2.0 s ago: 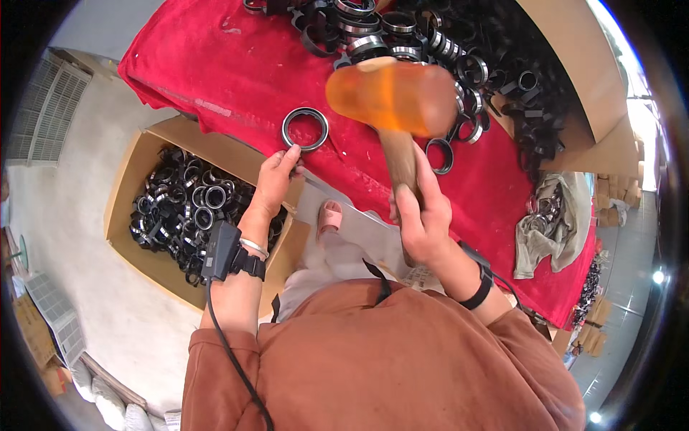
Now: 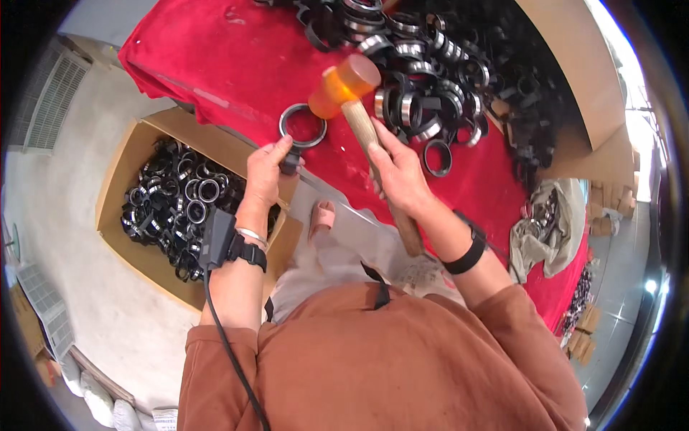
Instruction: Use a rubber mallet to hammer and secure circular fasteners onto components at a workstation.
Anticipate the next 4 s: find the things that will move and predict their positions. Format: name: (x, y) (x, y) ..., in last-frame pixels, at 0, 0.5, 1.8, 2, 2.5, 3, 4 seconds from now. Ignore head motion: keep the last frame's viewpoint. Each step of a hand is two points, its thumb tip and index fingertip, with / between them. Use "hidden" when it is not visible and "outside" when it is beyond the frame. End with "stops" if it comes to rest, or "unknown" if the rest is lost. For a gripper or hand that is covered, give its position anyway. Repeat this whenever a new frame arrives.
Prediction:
orange rubber mallet with wooden handle: (351, 102) (369, 115) (321, 105) (368, 168) (412, 222) (411, 205) (332, 41)
black ring clamp with steel band: (303, 126) (300, 127) (289, 137) (215, 185) hidden hidden hidden
black ring clamp with steel band: (428, 127) (428, 127) (428, 127) (428, 127) (436, 134) (333, 89) (296, 124)
left hand: (289, 139)/(296, 152) (284, 137)/(293, 149) (268, 150)/(276, 158) (201, 192)/(200, 189) (400, 148)/(393, 138) (298, 126)/(302, 139) (281, 129)/(287, 145)
right hand: (371, 153)/(374, 125) (386, 183)/(393, 146) (355, 163)/(358, 127) (392, 227)/(393, 188) (423, 272)/(429, 245) (422, 257)/(425, 229) (351, 135)/(356, 90)

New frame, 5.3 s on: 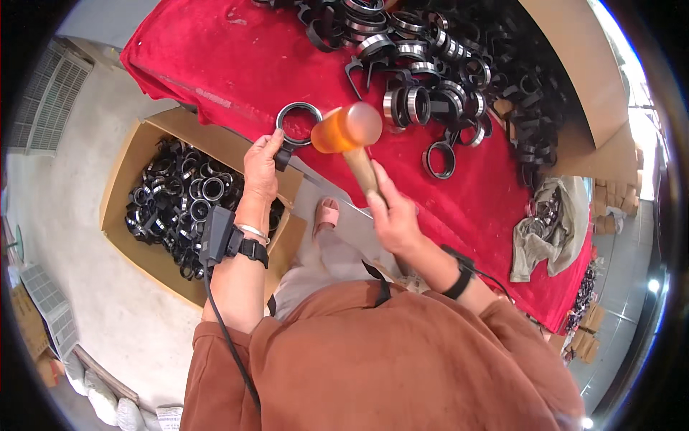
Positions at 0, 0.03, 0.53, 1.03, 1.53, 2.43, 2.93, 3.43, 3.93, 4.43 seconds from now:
orange rubber mallet with wooden handle: (351, 140) (350, 136) (348, 151) (375, 206) (393, 204) (353, 146) (361, 150) (298, 83) (343, 76) (339, 64)
black ring clamp with steel band: (418, 106) (418, 106) (418, 106) (418, 106) (416, 102) (306, 129) (308, 126) (310, 127) (304, 128) (304, 129)
left hand: (277, 129)/(281, 141) (276, 129)/(280, 141) (273, 136)/(277, 146) (182, 169)/(178, 169) (388, 75)/(400, 71) (287, 151)/(270, 144) (296, 132)/(295, 152) (297, 132)/(292, 149) (287, 135)/(291, 151) (286, 136)/(288, 150)
right hand: (382, 183)/(385, 149) (378, 184)/(379, 152) (376, 209)/(378, 176) (398, 254)/(400, 222) (411, 255)/(415, 223) (371, 206)/(378, 174) (382, 207)/(388, 173) (340, 130)/(339, 99) (378, 132)/(380, 102) (374, 144)/(375, 103)

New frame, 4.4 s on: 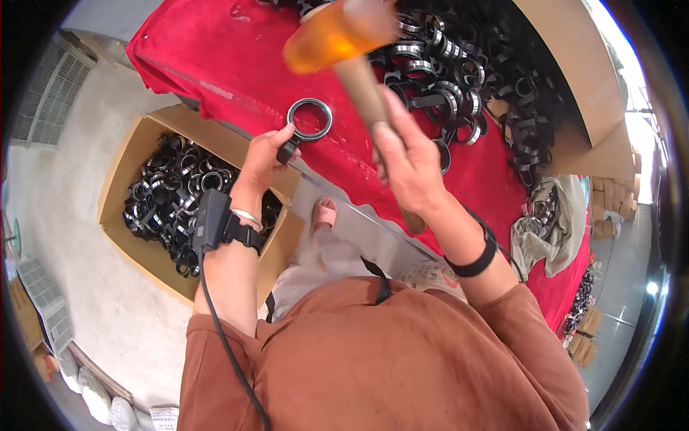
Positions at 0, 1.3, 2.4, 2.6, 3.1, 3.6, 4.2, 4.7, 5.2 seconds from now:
orange rubber mallet with wooden handle: (347, 54) (365, 175) (409, 216) (409, 217) (371, 128) (416, 133) (325, 85) (366, 86) (363, 61)
black ring clamp with steel band: (309, 120) (289, 135) hidden hidden hidden hidden hidden hidden hidden
black ring clamp with steel band: (441, 156) (441, 156) (445, 147) (445, 122) (311, 127) (318, 123) (325, 126) (316, 124) (310, 125)
left hand: (290, 126)/(292, 141) (264, 142)/(271, 148) (459, 126)/(469, 124) (397, 89)/(412, 79) (294, 160)/(284, 155) (298, 129)/(304, 147) (305, 133)/(306, 147) (299, 136)/(303, 147) (296, 138)/(299, 148)
right hand: (379, 131)/(380, 93) (391, 230)/(398, 193) (422, 267)/(429, 241) (424, 270)/(427, 245) (391, 194)/(395, 164) (410, 200)/(426, 163) (358, 133)/(362, 107) (388, 133)/(390, 108) (393, 135)/(392, 105)

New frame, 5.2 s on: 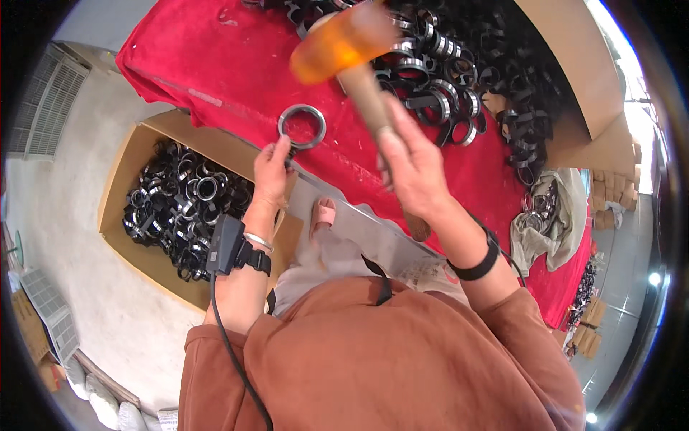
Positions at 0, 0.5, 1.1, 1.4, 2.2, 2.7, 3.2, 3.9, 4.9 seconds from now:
orange rubber mallet with wooden handle: (351, 60) (398, 109) (392, 189) (404, 184) (371, 139) (400, 112) (380, 34) (342, 90) (325, 98)
black ring clamp with steel band: (301, 127) (292, 119) (210, 194) hidden hidden hidden hidden hidden hidden
black ring clamp with steel band: (365, 40) (365, 40) (365, 40) (365, 40) (305, 128) (307, 126) (306, 125) stops
left hand: (287, 141)/(291, 150) (276, 131)/(283, 146) (183, 189)/(178, 186) (329, 75)/(309, 70) (280, 164)/(274, 149) (291, 137)/(285, 157) (292, 133)/(290, 155) (286, 128)/(283, 146) (289, 133)/(286, 150)
right hand: (384, 137)/(383, 105) (401, 188)/(412, 142) (414, 243)/(419, 211) (418, 242)/(425, 213) (394, 205)/(398, 171) (408, 197)/(420, 153) (397, 146)/(412, 92) (363, 132)/(367, 110) (338, 140)/(346, 134)

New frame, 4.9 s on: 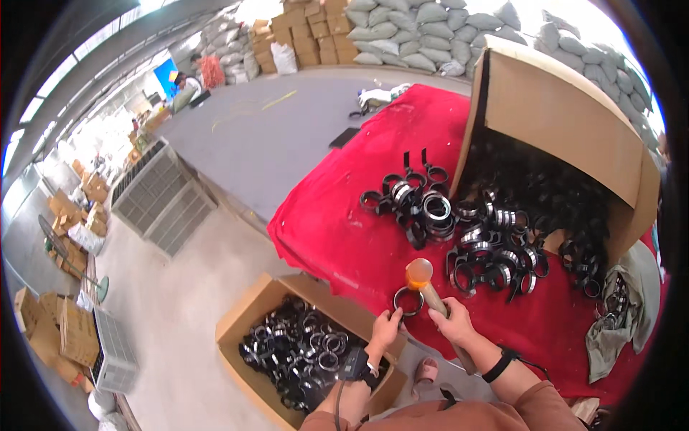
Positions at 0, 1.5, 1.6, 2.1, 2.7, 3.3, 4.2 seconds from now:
orange rubber mallet with wooden handle: (423, 282) (436, 247) (430, 247) (455, 304) (466, 303) (433, 299) (420, 243)
black ring clamp with steel band: (408, 301) (406, 297) (408, 297) (347, 337) hidden hidden hidden
black ring clamp with steel band: (474, 236) (474, 236) (474, 236) (474, 236) (468, 230) (402, 296) (403, 299)
left hand: (400, 308)/(397, 319) (395, 308)/(392, 319) (396, 308)/(394, 320) (331, 328)/(326, 325) (437, 241)/(436, 229) (398, 324)/(388, 313) (393, 303)/(395, 313)
right hand: (432, 311)/(439, 306) (435, 296)/(441, 298) (430, 294)/(437, 295) (462, 330)/(464, 335) (475, 325)/(473, 338) (444, 324)/(450, 331) (421, 291)/(430, 286)

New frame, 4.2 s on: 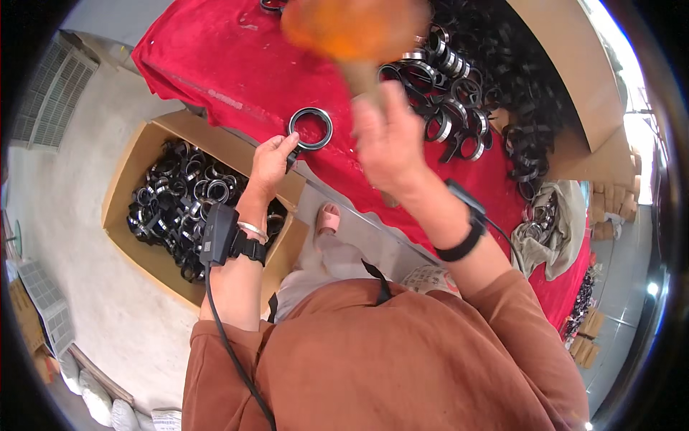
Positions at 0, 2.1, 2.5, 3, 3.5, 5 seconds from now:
orange rubber mallet with wooden handle: (355, 41) (428, 130) (382, 185) (391, 210) (392, 152) (362, 24)
black ring clamp with steel band: (310, 128) (307, 130) (237, 175) hidden hidden hidden
black ring clamp with steel band: (392, 79) (392, 79) (392, 79) (389, 81) (310, 119) (312, 128)
left hand: (295, 134)/(297, 148) (290, 136)/(293, 147) (213, 186)/(217, 186) (419, 116)/(421, 104) (278, 168)/(280, 163) (304, 140)/(296, 161)
right hand: (347, 112)/(360, 109) (397, 176)/(388, 180) (393, 218)/(395, 220) (404, 242)/(404, 247) (400, 193)/(398, 204) (375, 77)/(380, 93)

